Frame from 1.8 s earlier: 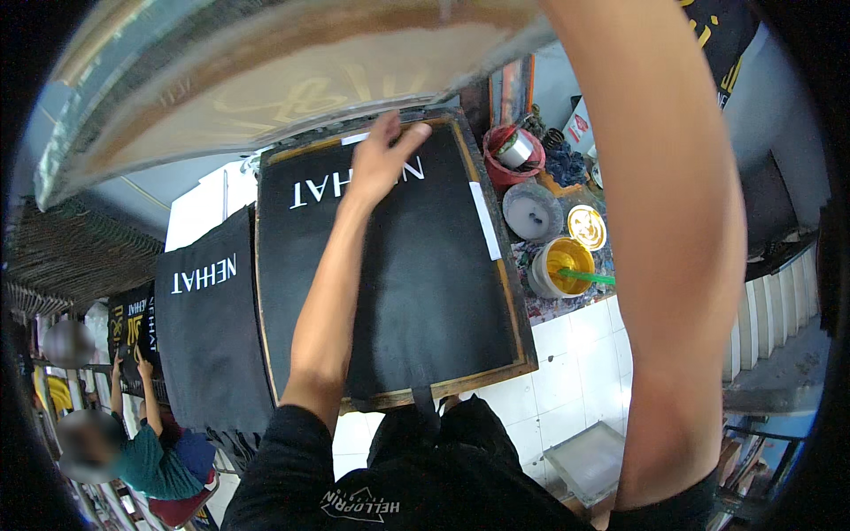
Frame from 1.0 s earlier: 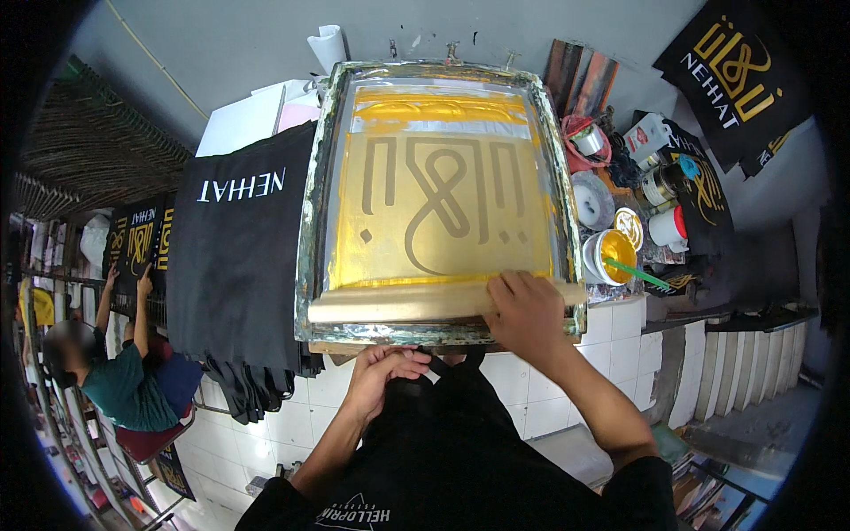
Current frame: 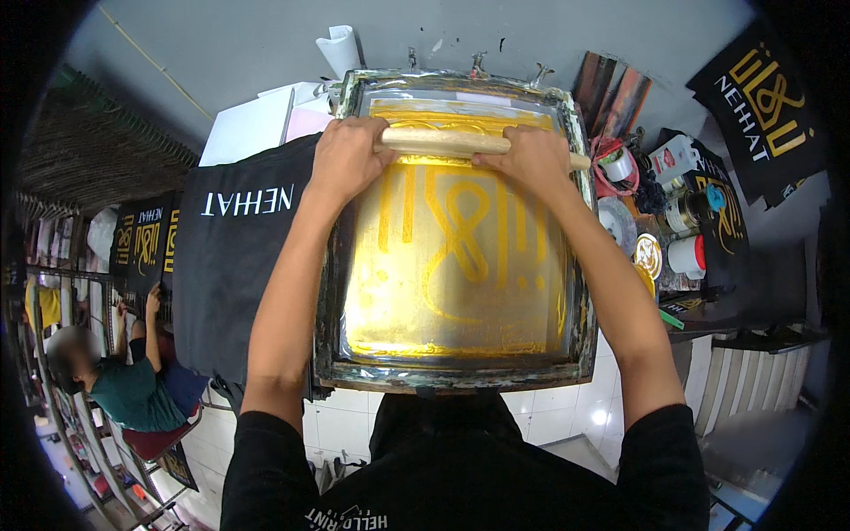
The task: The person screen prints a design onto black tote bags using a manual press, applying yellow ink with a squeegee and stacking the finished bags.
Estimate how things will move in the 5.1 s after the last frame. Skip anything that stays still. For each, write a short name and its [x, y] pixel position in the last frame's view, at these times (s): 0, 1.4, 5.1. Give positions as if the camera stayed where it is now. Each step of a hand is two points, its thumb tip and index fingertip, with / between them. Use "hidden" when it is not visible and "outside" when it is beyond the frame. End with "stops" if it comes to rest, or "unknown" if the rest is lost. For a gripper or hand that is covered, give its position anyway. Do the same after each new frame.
screen printing frame: [456, 236] [488, 229] [575, 23]
wooden squeegee: [465, 143] [457, 343] hidden
left hand: [393, 153]/[386, 128] [340, 389]/[155, 350] [590, 122]/[563, 96]
right hand: [476, 166]/[514, 148] [592, 349]/[598, 328] unknown

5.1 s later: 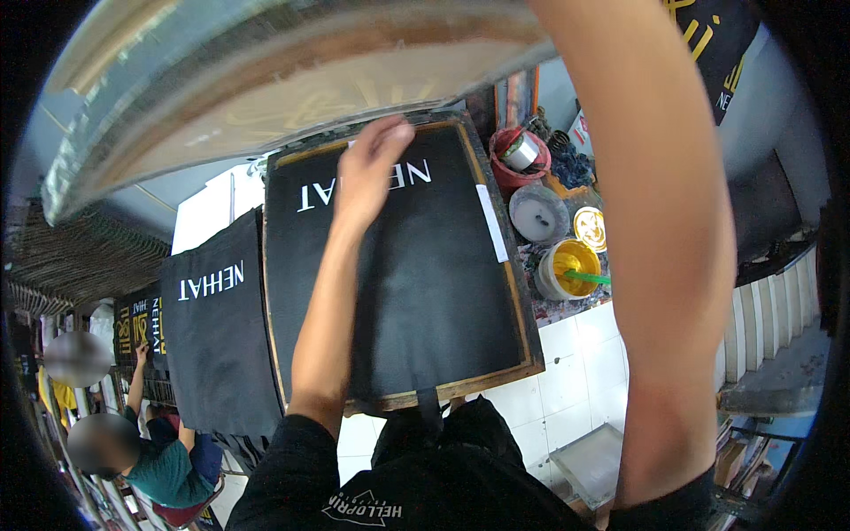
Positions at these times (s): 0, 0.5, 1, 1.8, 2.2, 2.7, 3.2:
screen printing frame: [292, 80] [374, 266] [372, 271] stops
wooden squeegee: hidden [380, 365] [360, 256] [341, 180] [355, 227] [378, 349] [388, 378]
left hand: [408, 129]/[398, 114] [363, 407]/[376, 407] [367, 416]/[379, 407] [282, 210]/[272, 186] [299, 252]/[291, 239] [312, 371]/[307, 353] [321, 413]/[241, 379]
right hand: outside [418, 371]/[435, 351] [387, 261]/[402, 236] [356, 195]/[386, 162] [371, 242]/[401, 210] [414, 349]/[431, 327] [438, 374]/[429, 358]

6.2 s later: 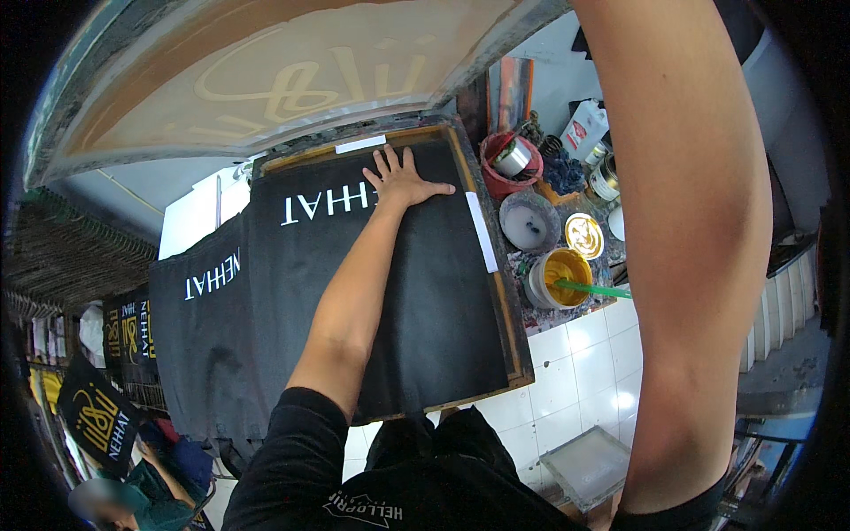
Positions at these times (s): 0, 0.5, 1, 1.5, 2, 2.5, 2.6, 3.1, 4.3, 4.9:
screen printing frame: hidden hidden hidden [360, 262] [364, 272] [363, 272] [360, 274] [360, 274] [351, 283] [221, 141]
wooden squeegee: hidden hidden hidden [342, 355] [367, 325] [340, 173] [341, 173] [349, 207] [368, 393] hidden
left hand: [453, 194]/[405, 149] [451, 188]/[402, 144] [441, 169]/[390, 132] [333, 422]/[352, 418] [358, 421]/[373, 414] [348, 425]/[376, 417] [347, 422]/[371, 415] [287, 231]/[279, 220] [297, 418]/[219, 386] [273, 320]/[265, 321]

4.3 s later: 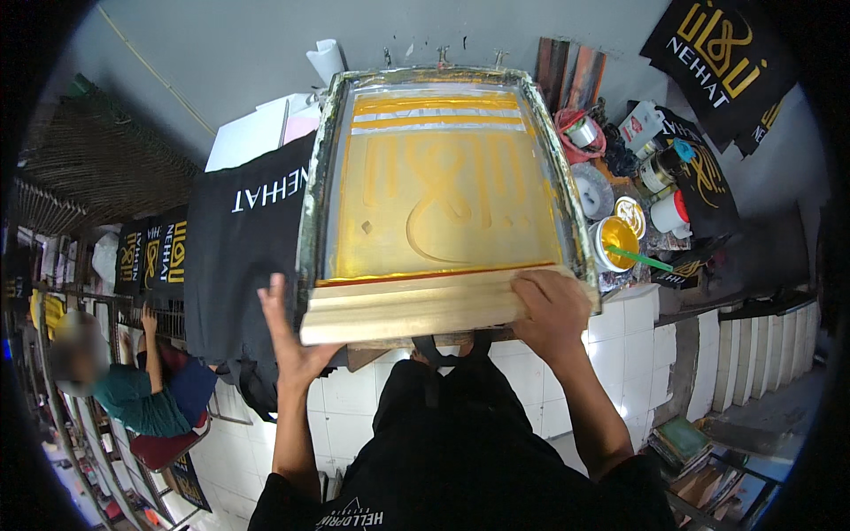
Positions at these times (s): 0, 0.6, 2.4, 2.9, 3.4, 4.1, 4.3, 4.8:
screen printing frame: [442, 196] [429, 6] hidden hidden outside [442, 200] [442, 199] [434, 202]
wooden squeegee: [445, 305] hidden hidden hidden hidden [452, 294] [449, 271] [428, 106]
black tote bag: [243, 252] [243, 252] [441, 230] [456, 219] [479, 203] hidden hidden hidden
left hand: [351, 334]/[276, 282] [335, 234]/[325, 236] [523, 150]/[477, 105] unknown
right hand: [522, 302]/[520, 281] outside unknown

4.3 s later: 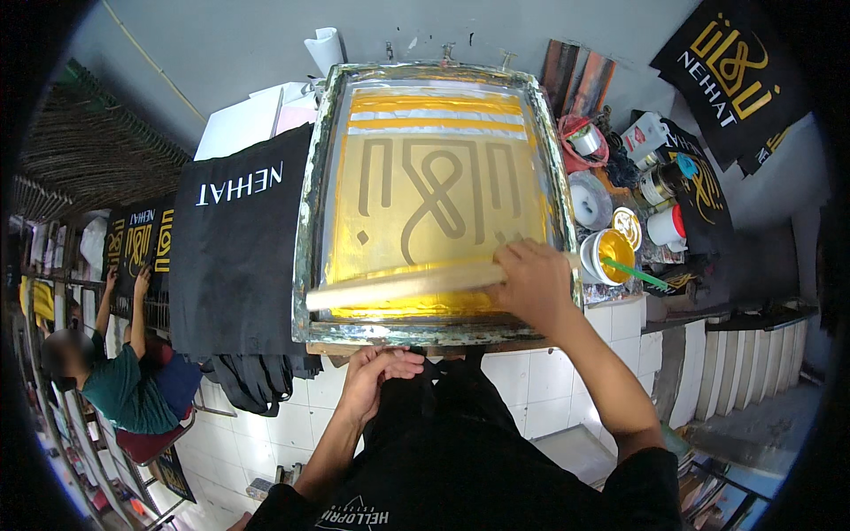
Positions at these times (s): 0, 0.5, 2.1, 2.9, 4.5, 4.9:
screen printing frame: [437, 203] [429, 206] [441, 209] [426, 16] hidden hidden
wooden squeegee: [442, 281] [428, 105] [444, 318] hidden hidden hidden
black tote bag: [239, 250] [239, 250] [239, 250] [239, 250] [420, 248] [435, 234]
left hand: [396, 351]/[407, 350] [386, 363]/[412, 352] [355, 343]/[301, 282] [294, 232]/[291, 235] [511, 201]/[503, 187] [528, 160]/[485, 106]
right hand: [483, 283]/[501, 260] [460, 118]/[479, 93] [495, 326]/[500, 308] outside unknown

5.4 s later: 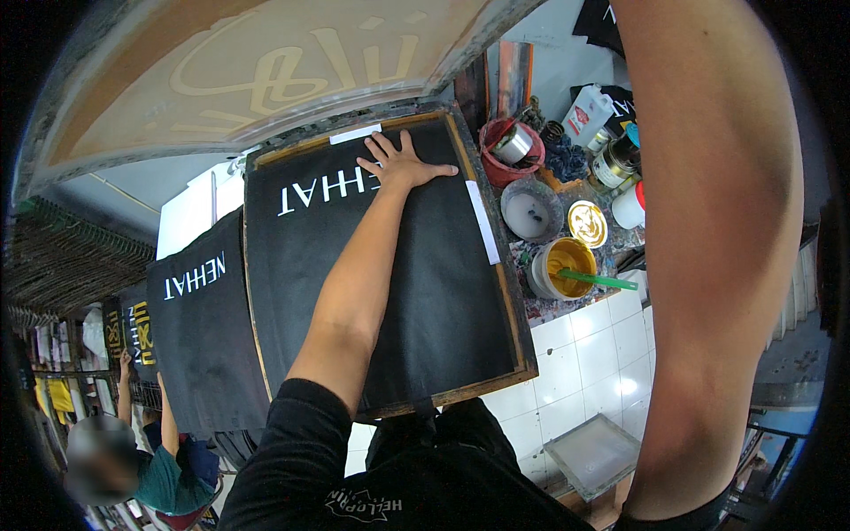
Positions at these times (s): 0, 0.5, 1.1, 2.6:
screen printing frame: hidden [258, 80] [361, 268] [361, 278]
wooden squeegee: hidden hidden [375, 372] [348, 230]

